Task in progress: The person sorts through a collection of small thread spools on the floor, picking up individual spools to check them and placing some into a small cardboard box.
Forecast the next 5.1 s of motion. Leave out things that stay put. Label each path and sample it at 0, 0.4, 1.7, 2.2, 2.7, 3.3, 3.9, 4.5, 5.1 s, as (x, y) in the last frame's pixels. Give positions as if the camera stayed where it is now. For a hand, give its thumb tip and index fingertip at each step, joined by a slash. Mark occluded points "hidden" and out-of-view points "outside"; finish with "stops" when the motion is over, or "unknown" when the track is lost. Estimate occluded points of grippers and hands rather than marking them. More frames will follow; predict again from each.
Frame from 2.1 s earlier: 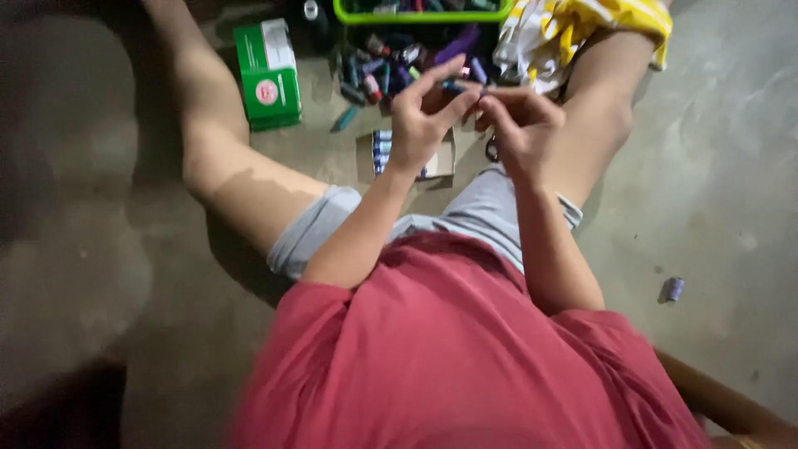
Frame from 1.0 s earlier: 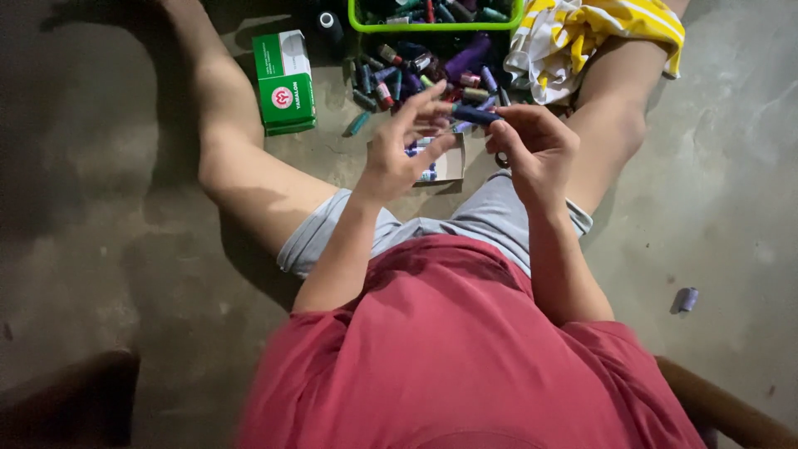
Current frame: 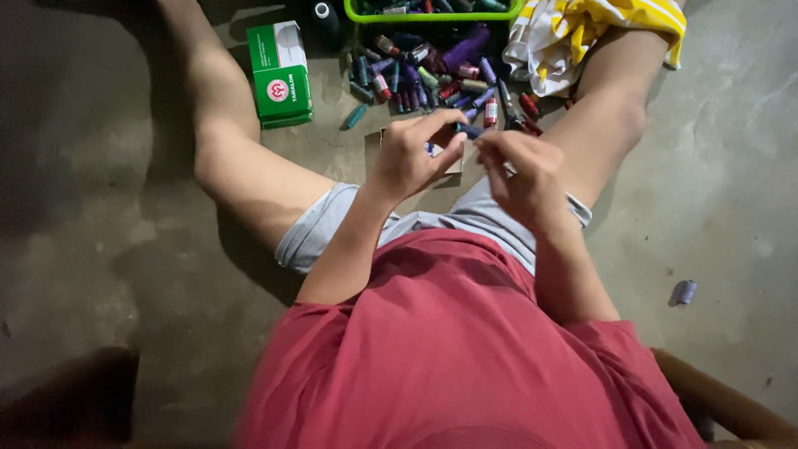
navy thread spool: (466, 130) (469, 120) (450, 107) (461, 131) (471, 120) (452, 136) (443, 132) (447, 130) (433, 140)
left hand: (467, 133)/(468, 122) (451, 126)/(454, 108) (432, 121)/(429, 105) (459, 143)/(460, 83) (462, 139)/(464, 122) (442, 148)/(449, 148) (429, 133)/(432, 135) (444, 151)/(433, 127) (446, 145)/(445, 132)
right hand: (477, 143)/(470, 145) (474, 141)/(466, 155) (477, 150)/(482, 127) (470, 141)/(467, 123) (481, 127)/(481, 115) (454, 144)/(462, 133) (447, 147)/(446, 122) (451, 139)/(454, 118) (448, 149)/(442, 134)

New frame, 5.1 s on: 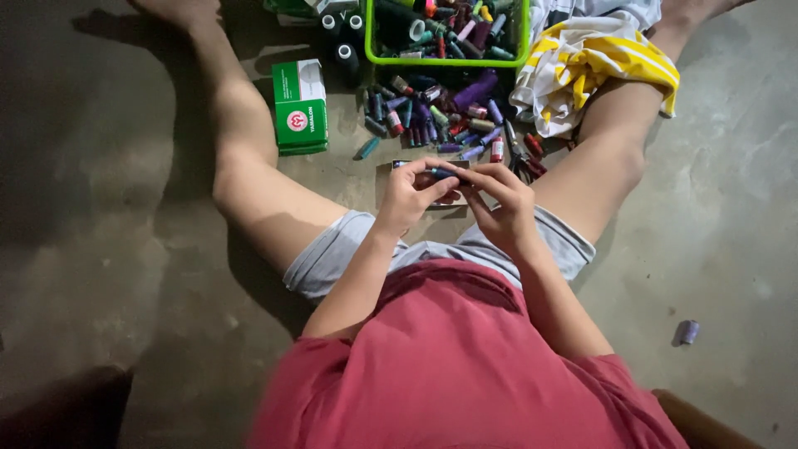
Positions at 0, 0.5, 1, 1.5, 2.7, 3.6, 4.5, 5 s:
navy thread spool: (448, 175) (452, 168) (452, 168) (453, 168) (440, 167) (447, 147) (439, 141) (441, 140)
red-handled thread snips: (531, 165) (531, 165) (531, 165) (531, 165) (531, 165) (531, 165) (513, 165) (506, 165)
left hand: (459, 179)/(458, 167) (454, 178)/(452, 154) (446, 184)/(450, 175) (443, 183)/(457, 186) (442, 173)/(438, 156) (442, 164)/(440, 135) (433, 158)/(431, 132) (435, 155)/(434, 131)
right hand: (461, 183)/(457, 169) (466, 178)/(463, 170) (468, 177)/(461, 176) (466, 177)/(462, 172) (457, 177)/(462, 153) (483, 156)/(516, 138) (517, 170)/(531, 151) (501, 167)/(511, 172)

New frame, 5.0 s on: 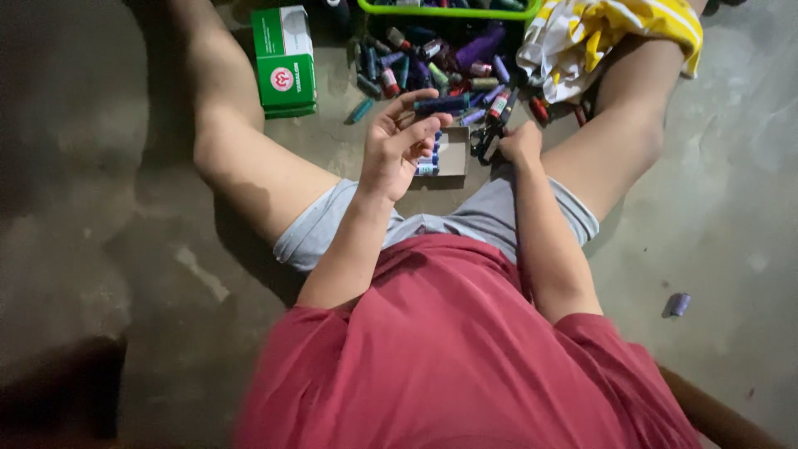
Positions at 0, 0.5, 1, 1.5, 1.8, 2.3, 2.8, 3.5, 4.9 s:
navy thread spool: (441, 105) (443, 102) (452, 125) (462, 140) (463, 145) (464, 153) (468, 155) (463, 152) (453, 133)
red-handled thread snips: (509, 132) (503, 111) (463, 159) (470, 157) (475, 162) (474, 165) (477, 169) (488, 177) (488, 158)
left hand: (434, 122)/(433, 94) (434, 122)/(435, 89) (445, 147)/(445, 108) (456, 163)/(460, 128) (459, 168)/(463, 131) (460, 174)/(465, 144) (464, 177)/(469, 141) (460, 174)/(465, 137) (451, 155)/(452, 124)
right hand: (502, 132)/(512, 137) (496, 120)/(501, 107) (495, 146)/(474, 193) (502, 142)/(501, 195) (504, 142)/(499, 185) (495, 159)/(504, 189) (489, 156)/(499, 196) (504, 163)/(512, 202) (507, 159)/(487, 157)

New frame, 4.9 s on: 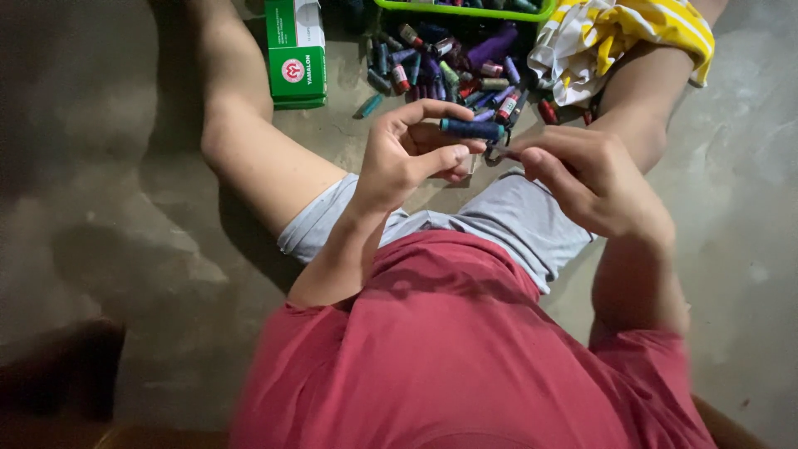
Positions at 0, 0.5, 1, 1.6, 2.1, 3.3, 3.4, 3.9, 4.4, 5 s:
navy thread spool: (471, 128) (480, 131) (480, 134) (475, 131) (484, 119) (492, 123) (486, 118) (466, 128) (462, 128) (459, 129)
red-handled thread snips: (510, 153) (502, 145) (503, 148) (531, 157) (522, 145) stops
small open cardboard box of spools: (436, 161) (436, 161) (436, 161) (436, 161) (436, 161) (436, 161) (436, 161) (436, 143) (436, 144) (433, 150)
left hand: (468, 151)/(470, 119) (476, 155)/(482, 121) (477, 160)/(483, 125) (471, 153)/(474, 122) (477, 136)/(478, 104) (394, 103)/(385, 52) (390, 90)/(389, 89) (397, 114)/(397, 108) (400, 116)/(401, 111) (370, 95)/(365, 67)
right hand: (525, 156)/(503, 154) (515, 147)/(535, 175) (517, 149)/(518, 169) (550, 150)/(523, 153) (523, 114)/(535, 87) (508, 127)/(501, 118) (499, 124)/(496, 114) (476, 137)/(477, 131) (473, 133)/(475, 123) (471, 135)/(479, 124)

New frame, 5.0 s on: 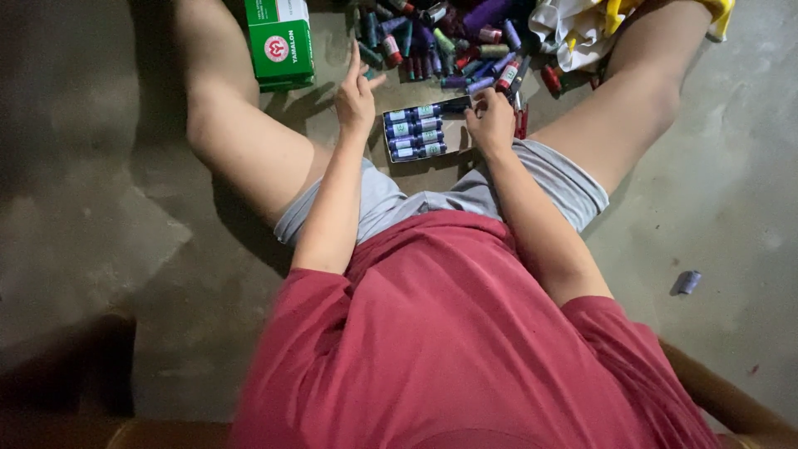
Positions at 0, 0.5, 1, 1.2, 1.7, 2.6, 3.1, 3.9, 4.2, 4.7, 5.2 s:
navy thread spool: (455, 105) (458, 123) (457, 119) (458, 117) (457, 113) (456, 107) (456, 107) (456, 107) (456, 107) (456, 107) hidden
left hand: (358, 74)/(351, 44) (382, 96)/(371, 97) (394, 117)/(386, 117) (394, 108)/(385, 110) (434, 145)/(441, 115) (395, 109)/(386, 118) (394, 110)/(390, 119) (484, 69)/(486, 69) (477, 86)/(477, 84) (372, 78)/(378, 68) (359, 80)/(348, 60)
right hand: (468, 110)/(476, 99) (480, 116)/(478, 114) (462, 122)/(478, 108) (470, 122)/(474, 96) (459, 129)/(455, 118) (463, 112)/(477, 101) (468, 114)/(480, 101) (505, 94)/(510, 91) (498, 94)/(502, 90) (442, 67)/(437, 58) (434, 26)/(443, 24)

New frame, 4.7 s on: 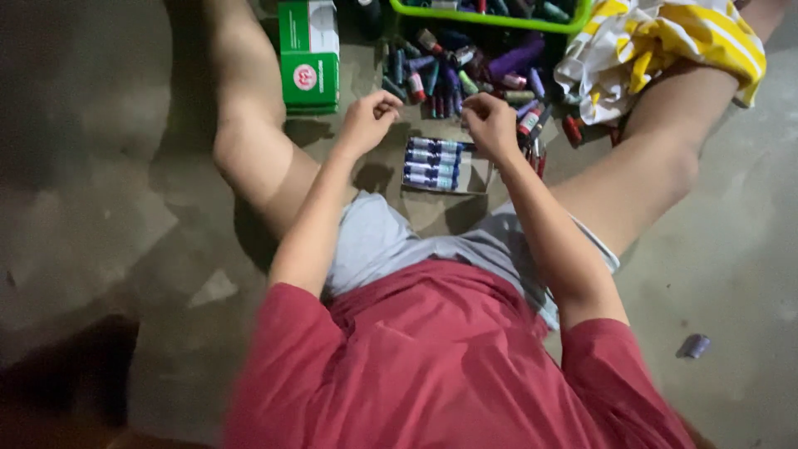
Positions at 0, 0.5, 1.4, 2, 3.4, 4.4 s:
bright blue thread spool: hidden hidden hidden (417, 59) (479, 136) (469, 130)
left hand: (394, 113)/(401, 104) (381, 111)/(372, 91) (388, 93)/(379, 93) (381, 74)/(371, 63) (479, 127)/(486, 102) (450, 132)/(447, 119)
right hand: (464, 109)/(460, 100) (460, 65)/(469, 65) (410, 54)/(422, 50) (404, 65)/(410, 51) (479, 150)/(481, 143) (494, 177)/(491, 178)

